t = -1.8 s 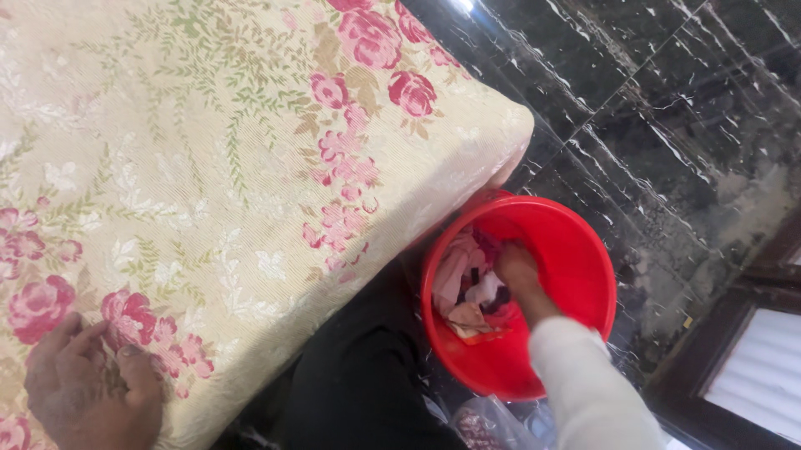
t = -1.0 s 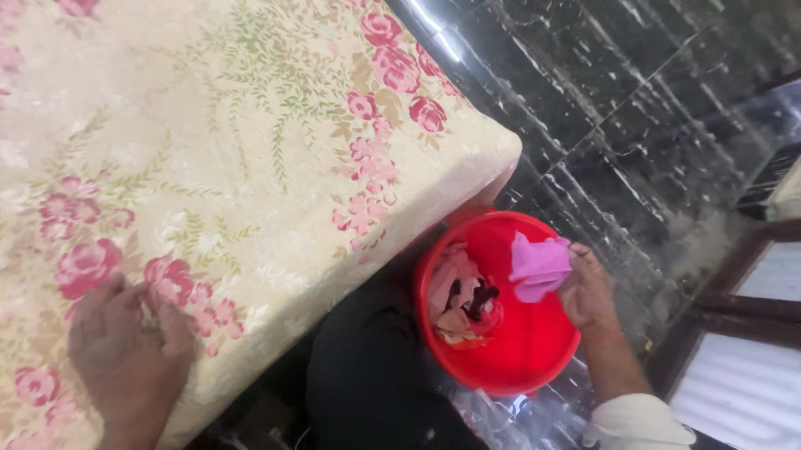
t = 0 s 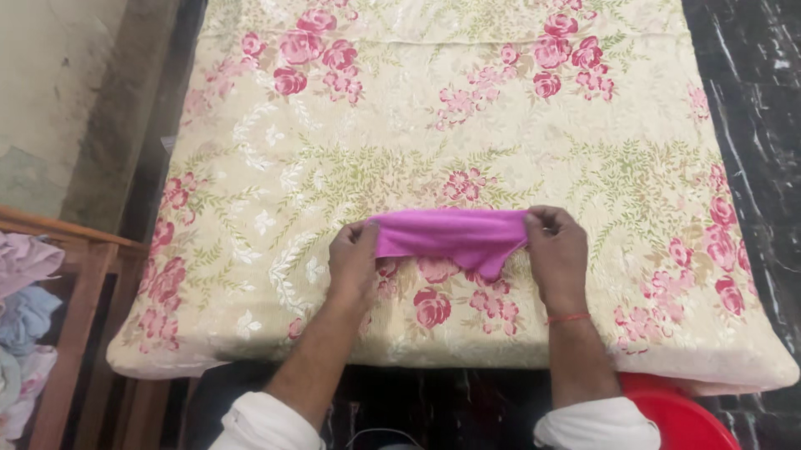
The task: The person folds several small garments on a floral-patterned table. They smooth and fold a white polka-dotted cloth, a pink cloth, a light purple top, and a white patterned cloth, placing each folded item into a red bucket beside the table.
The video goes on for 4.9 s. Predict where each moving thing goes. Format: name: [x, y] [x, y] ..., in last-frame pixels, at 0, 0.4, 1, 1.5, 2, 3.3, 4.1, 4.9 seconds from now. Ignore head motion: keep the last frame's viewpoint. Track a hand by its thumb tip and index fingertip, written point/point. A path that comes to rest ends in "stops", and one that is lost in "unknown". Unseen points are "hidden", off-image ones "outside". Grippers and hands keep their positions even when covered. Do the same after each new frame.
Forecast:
small bright pink cloth: [451, 238] [437, 231] [424, 197] [416, 238] [410, 237] [421, 219] [414, 244] [408, 233]
left hand: [376, 228]/[377, 231] [390, 228]/[391, 230] [374, 213]/[364, 213] [372, 241]/[352, 223] [352, 222]/[355, 212] [337, 192]/[348, 201] [399, 203]/[432, 219] [398, 218]/[408, 215]
right hand: [524, 219]/[524, 214] [490, 220]/[501, 222] [500, 195]/[493, 195] [482, 234]/[497, 234] [466, 225]/[470, 208] [497, 203]/[499, 199] [424, 234]/[428, 200] [415, 241]/[413, 224]

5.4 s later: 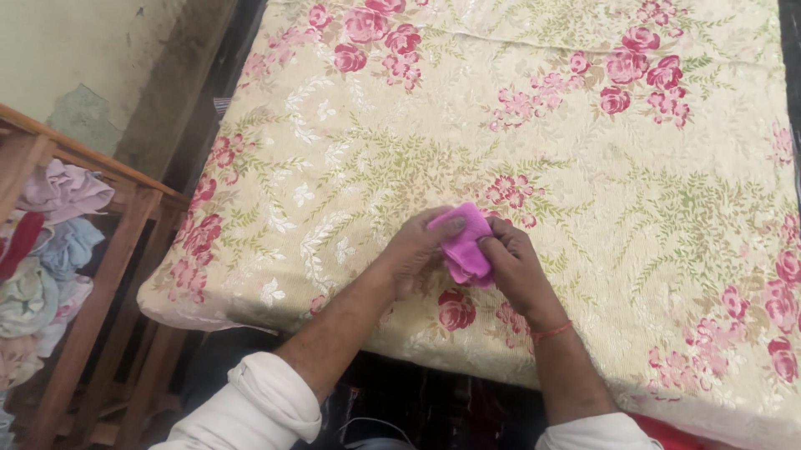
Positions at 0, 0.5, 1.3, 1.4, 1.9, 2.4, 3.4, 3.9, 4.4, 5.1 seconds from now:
small bright pink cloth: [464, 243] [466, 227] [467, 214] [443, 196] outside outside hidden hidden hidden hidden
left hand: [460, 219]/[463, 214] [456, 226]/[456, 218] [457, 210]/[454, 198] [437, 190]/[431, 181] outside outside [783, 423]/[784, 402] [777, 427]/[783, 409] [780, 427]/[787, 407] [775, 425]/[781, 403]
right hand: [479, 235]/[464, 226] [499, 214]/[497, 201] [514, 199]/[522, 186] [510, 198]/[521, 184] [469, 210]/[476, 188] [463, 219]/[462, 206] outside outside outside outside

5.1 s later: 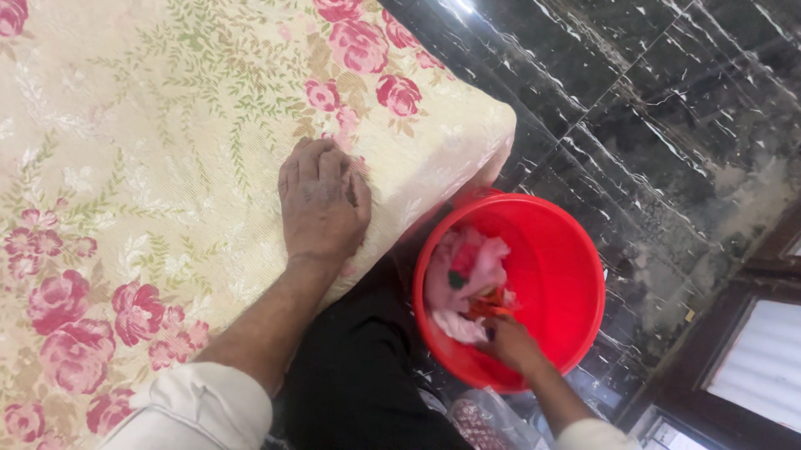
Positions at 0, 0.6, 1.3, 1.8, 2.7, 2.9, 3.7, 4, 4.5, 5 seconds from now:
light purple strawberry top: [463, 275] [452, 287] [539, 285] hidden outside outside outside outside outside outside
left hand: [357, 177]/[342, 157] [361, 176]/[349, 162] [359, 165]/[344, 153] [106, 366]/[147, 315] outside outside outside outside outside outside
right hand: [482, 343]/[486, 324] [473, 259]/[484, 259] [611, 260]/[586, 246] unknown

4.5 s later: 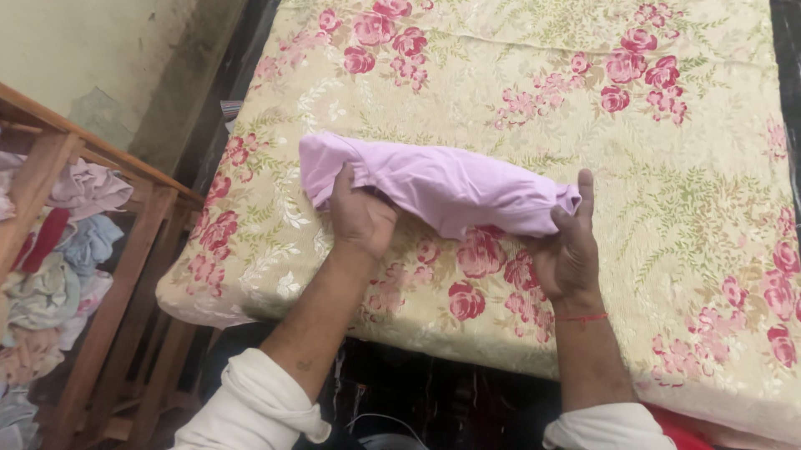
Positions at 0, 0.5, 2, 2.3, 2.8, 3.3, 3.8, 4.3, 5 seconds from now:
light purple strawberry top: [441, 188] [437, 204] [421, 228] [447, 229] [473, 208] [483, 196] [472, 212] [535, 261] [466, 229]
left hand: [347, 161]/[378, 147] [348, 152]/[376, 141] [394, 207]/[361, 187] [380, 174]/[368, 166] [413, 214]/[392, 225] [444, 195]/[453, 197] [394, 195]/[388, 153] [381, 154]/[383, 157] [412, 213]/[390, 225]
right hand: [551, 212]/[581, 173] [525, 211]/[545, 180] [466, 244]/[472, 216] [523, 210]/[507, 202] [536, 230]/[559, 207] [460, 249]/[479, 228] [516, 251]/[491, 223] [631, 227]/[597, 210] [538, 208]/[543, 202]

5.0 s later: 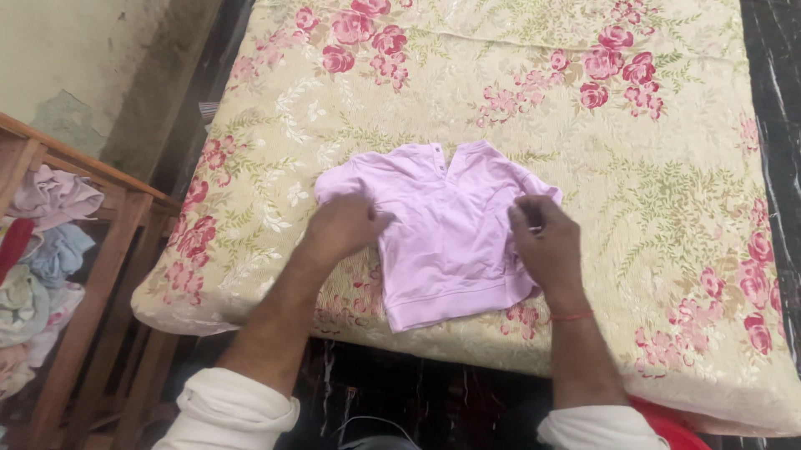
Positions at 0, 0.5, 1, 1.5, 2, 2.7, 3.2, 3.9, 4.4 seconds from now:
light purple strawberry top: [447, 231] [448, 232] [450, 234] [453, 231] [445, 220] [454, 245] [478, 224] [461, 232] [442, 233]
left hand: [391, 216]/[369, 228] [390, 259]/[373, 272] [397, 231]/[386, 212] [391, 228]/[384, 202] [373, 181]/[376, 171] [399, 224]/[381, 215] [415, 202]/[422, 208] [425, 215]/[419, 219] [422, 217]/[424, 214]
right hand: [518, 210]/[523, 203] [572, 225]/[574, 215] [517, 226]/[524, 196] [518, 237]/[520, 209] [528, 224]/[537, 221] [523, 229]/[542, 226] [556, 218]/[545, 210] [507, 221]/[500, 222] [439, 275]/[425, 243]

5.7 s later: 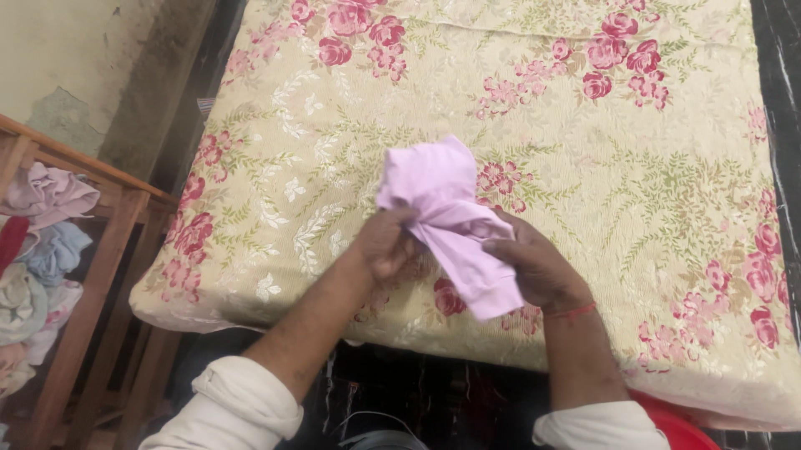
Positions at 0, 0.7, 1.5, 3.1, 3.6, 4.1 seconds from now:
light purple strawberry top: [444, 212] [445, 206] [447, 209] [288, 132] outside hidden
left hand: [421, 211]/[425, 198] [442, 240]/[459, 272] [438, 214]/[424, 202] [250, 164]/[271, 145] outside unknown
right hand: [484, 244]/[459, 216] [500, 204]/[498, 189] [461, 227]/[467, 208] unknown

